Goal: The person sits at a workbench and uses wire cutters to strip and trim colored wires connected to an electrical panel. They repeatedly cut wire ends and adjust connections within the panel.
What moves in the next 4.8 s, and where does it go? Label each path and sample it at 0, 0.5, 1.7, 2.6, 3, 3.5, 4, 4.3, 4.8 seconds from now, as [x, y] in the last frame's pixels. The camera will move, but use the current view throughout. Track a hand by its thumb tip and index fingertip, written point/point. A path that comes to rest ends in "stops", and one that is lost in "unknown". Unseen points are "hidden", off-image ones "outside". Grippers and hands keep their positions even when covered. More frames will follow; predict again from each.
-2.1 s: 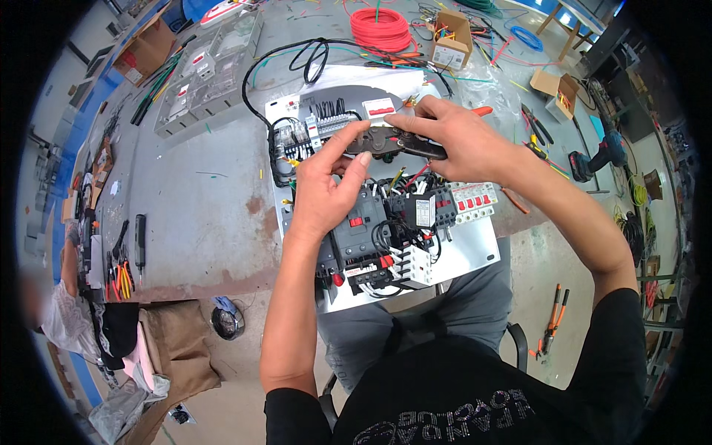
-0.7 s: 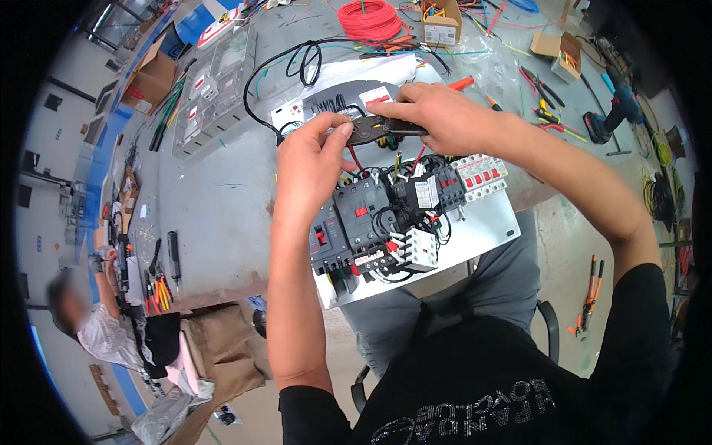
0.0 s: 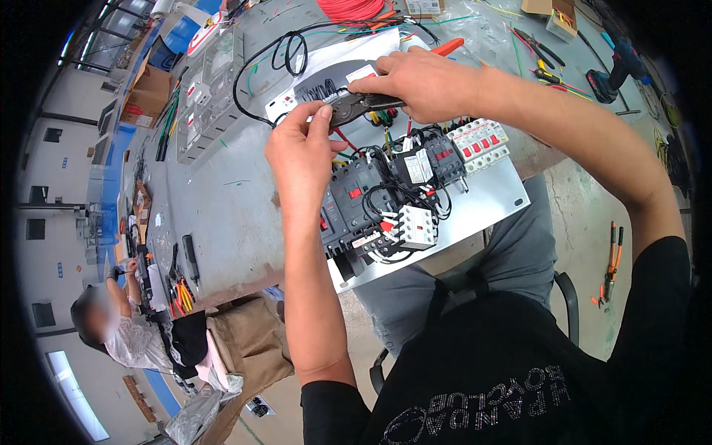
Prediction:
black crimping tool with orange handles: [378, 101] [376, 97] [374, 95] [381, 82] stops
left hand: [327, 108]/[329, 109] [333, 115]/[314, 95] [487, 75]/[479, 61] [319, 90]/[321, 99] [334, 126]/[335, 121] [336, 117]/[345, 110] [336, 117]/[346, 111] [335, 117]/[344, 112] [333, 120]/[343, 116]
right hand: [404, 97]/[360, 85] [402, 103]/[363, 90] [399, 107]/[378, 78] [402, 76]/[393, 68] [406, 75]/[391, 67] [414, 77]/[385, 58] [410, 77]/[375, 61] [414, 82]/[380, 64] [419, 89]/[393, 70]

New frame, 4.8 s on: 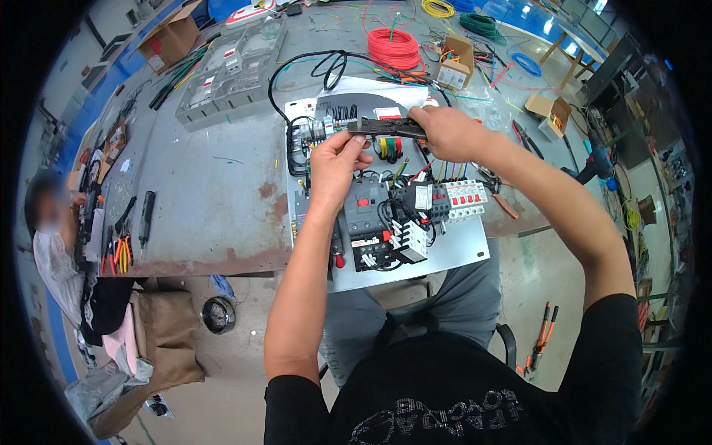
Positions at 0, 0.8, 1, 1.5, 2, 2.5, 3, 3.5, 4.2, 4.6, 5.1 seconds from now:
black crimping tool with orange handles: [400, 128] [394, 130] [392, 132] [384, 125] [398, 103] [571, 107] [583, 226] [562, 255] [552, 252] stops
short thick red wire: hidden [361, 155] [361, 155] [361, 155] [362, 157] [362, 159] [383, 152] stops
left hand: [360, 138]/[367, 139] [487, 147]/[485, 139] [489, 148]/[487, 136] [347, 112]/[336, 89] [359, 134]/[363, 128] [354, 137]/[355, 136] [486, 166]/[481, 159] [482, 171]/[484, 163] [462, 161]/[464, 157] [471, 156]/[470, 152] [471, 163]/[475, 157]
right hand: [431, 141]/[417, 119] [414, 146]/[414, 125] [409, 148]/[410, 123] [411, 124]/[406, 117] [427, 120]/[410, 96] [554, 121]/[543, 104] [573, 241]/[561, 219] [557, 267]/[545, 248] [546, 266]/[533, 248] stops

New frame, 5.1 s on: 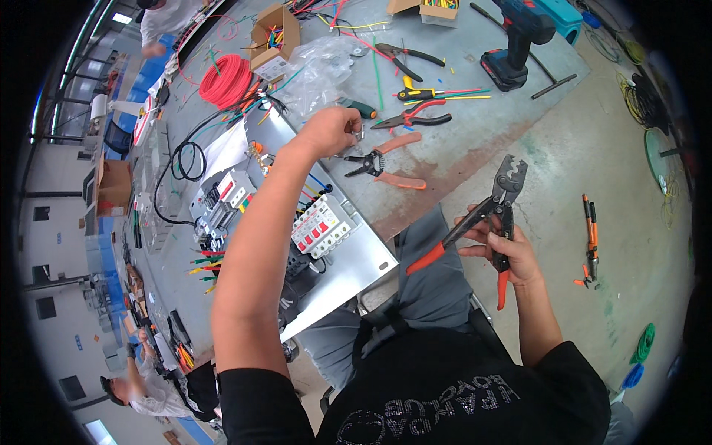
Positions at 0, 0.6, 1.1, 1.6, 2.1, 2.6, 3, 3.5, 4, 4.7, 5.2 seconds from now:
black crimping tool with orange handles: [501, 202] [482, 214] [465, 217] [461, 213] [463, 222] [401, 261] [319, 346] [297, 361] [295, 355] [296, 363] [297, 364]
small metal cable lug: [360, 132] [363, 128] hidden hidden hidden [313, 122] [292, 281] [269, 319] [258, 322] [265, 327] [268, 325]
left hand: [350, 141]/[351, 130] [353, 139]/[347, 133] [350, 125]/[344, 128] [350, 126]/[344, 132] [353, 124]/[344, 123] [302, 134]/[304, 124] [276, 301]/[280, 281] [258, 330]/[252, 310] [246, 330]/[244, 311] [255, 332]/[251, 314] [262, 329]/[252, 312]
right hand: [492, 235]/[473, 207] [477, 250]/[452, 220] [458, 259]/[433, 226] [457, 255]/[433, 225] [456, 259]/[434, 228] [413, 316]/[362, 268] [344, 390]/[297, 358] [319, 398]/[284, 373] [309, 397]/[284, 365] [311, 399]/[288, 378] [313, 395]/[283, 374]

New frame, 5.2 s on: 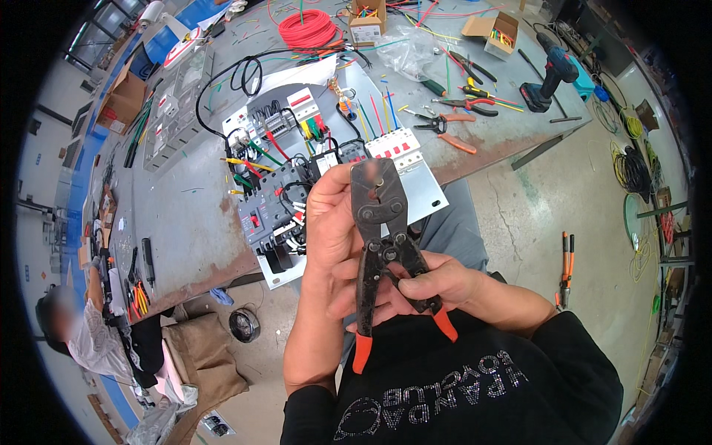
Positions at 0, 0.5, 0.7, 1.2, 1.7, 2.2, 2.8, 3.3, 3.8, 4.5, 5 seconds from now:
black crimping tool with orange handles: [385, 245] [463, 183] [430, 130] [358, 78] [308, 89] [305, 96] [301, 99] [303, 104] [276, 109] [288, 105] [300, 100]
small metal cable lug: [378, 181] [403, 93] [417, 42] [302, 80] [268, 98] [267, 104] [266, 107] hidden hidden hidden hidden
short thick green wire: [264, 154] [264, 154] [264, 154] [264, 154] [272, 129] [274, 120] [272, 120] hidden hidden [276, 150] [276, 150]
left hand: [361, 190]/[358, 168] [419, 268]/[382, 195] [475, 293]/[382, 191] [293, 183]/[278, 162] [268, 132]/[276, 136] [268, 126]/[275, 135] [267, 126]/[276, 138] [256, 112]/[241, 109] [366, 85]/[354, 81] [376, 63]/[357, 53] [265, 132]/[268, 132]
right hand: [402, 284]/[347, 271] [432, 243]/[397, 202] [404, 193]/[376, 143] [365, 127]/[336, 94] [328, 102]/[314, 95] [324, 107]/[312, 101] [321, 99]/[301, 93] [317, 106]/[303, 102] [294, 116]/[294, 103] [297, 110]/[299, 93] [314, 95]/[310, 89]

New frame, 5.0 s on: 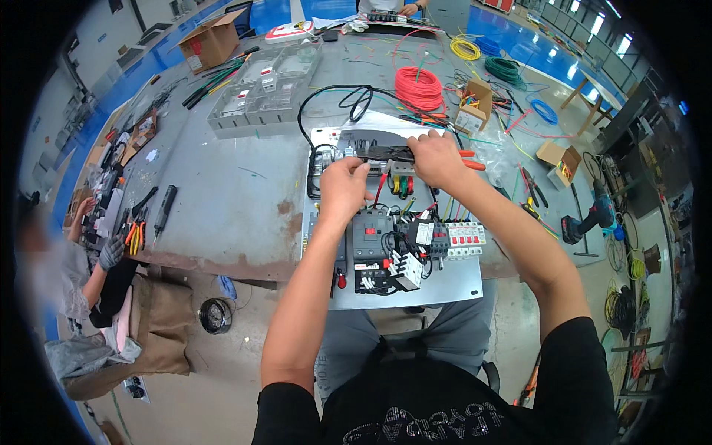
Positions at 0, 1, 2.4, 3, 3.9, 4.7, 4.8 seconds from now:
black crimping tool with orange handles: [403, 154] [401, 152] [395, 158] [394, 155] [477, 92] [566, 294] [562, 301]
left hand: [369, 167]/[367, 167] [367, 160]/[374, 163] [476, 171]/[471, 163] [400, 118]/[392, 112] [364, 160]/[366, 159] [483, 198]/[484, 194] [472, 197]/[474, 196]
right hand: [417, 157]/[415, 149] [421, 153]/[411, 139] [410, 174]/[409, 153] [410, 154]/[411, 148] [475, 106]/[472, 82] [559, 303]/[549, 285] [554, 309]/[545, 291]

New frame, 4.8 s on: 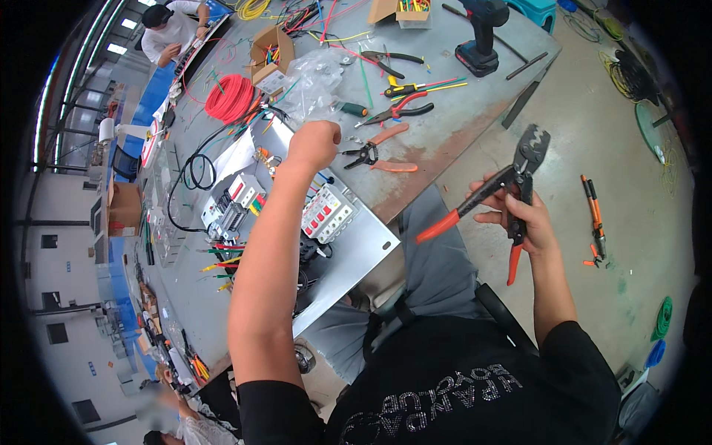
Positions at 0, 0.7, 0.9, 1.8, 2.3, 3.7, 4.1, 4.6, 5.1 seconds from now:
black crimping tool with orange handles: [520, 172] [478, 183] [429, 210] [275, 368] [275, 370] [271, 357] [198, 244] [215, 182] [230, 191]
small metal cable lug: hidden hidden [340, 151] [227, 319] [229, 329] hidden hidden hidden [211, 202]
short thick yellow wire: [212, 278] [212, 278] [212, 278] [212, 278] [212, 278] [212, 278] [212, 278] [231, 255] [235, 240]
left hand: [329, 146]/[333, 139] [338, 119]/[343, 104] [315, 146]/[320, 134] [224, 334]/[220, 309] [219, 340]/[224, 319] [235, 311]/[231, 296] [206, 278]/[201, 266] [215, 253]/[223, 242] [216, 226]/[227, 218]
right hand: [509, 195]/[487, 174] [474, 219]/[438, 191] [429, 261]/[384, 229] [295, 402]/[271, 377] [295, 403]/[274, 386] [281, 380]/[276, 377] [219, 284]/[227, 249] [229, 191]/[231, 178] [239, 198]/[242, 185]

